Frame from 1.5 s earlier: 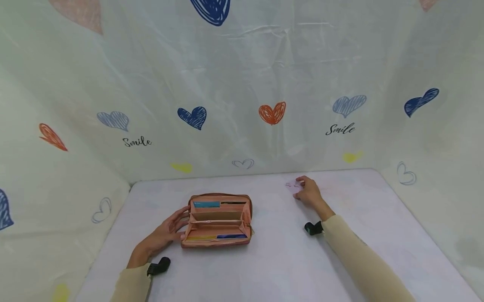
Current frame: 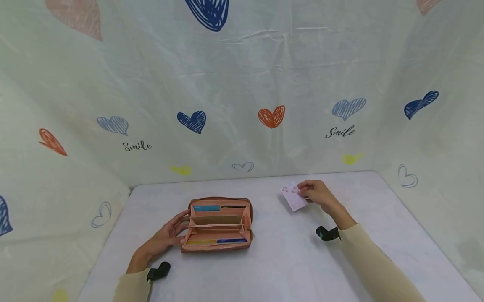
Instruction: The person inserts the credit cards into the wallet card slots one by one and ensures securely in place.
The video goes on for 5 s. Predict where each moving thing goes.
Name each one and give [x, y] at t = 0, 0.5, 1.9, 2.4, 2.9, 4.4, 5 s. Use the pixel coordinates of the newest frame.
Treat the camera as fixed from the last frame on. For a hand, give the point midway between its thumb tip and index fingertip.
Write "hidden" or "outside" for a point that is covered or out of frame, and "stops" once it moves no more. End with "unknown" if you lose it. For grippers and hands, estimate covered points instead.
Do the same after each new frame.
pale pink patterned card: [293, 197] [286, 195] [245, 193] [240, 196] [236, 198] [232, 204] [232, 205]
right hand: [298, 192] [288, 190] [249, 190] [242, 192] [237, 195] [229, 200] [231, 201]

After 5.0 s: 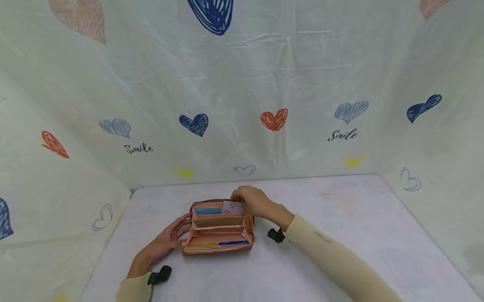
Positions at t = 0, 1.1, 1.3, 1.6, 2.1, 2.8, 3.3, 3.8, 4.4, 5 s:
right hand: [233, 203] [234, 206] [234, 207] [233, 209] [231, 212] [232, 210] [240, 208] [267, 205] [298, 212] [318, 214]

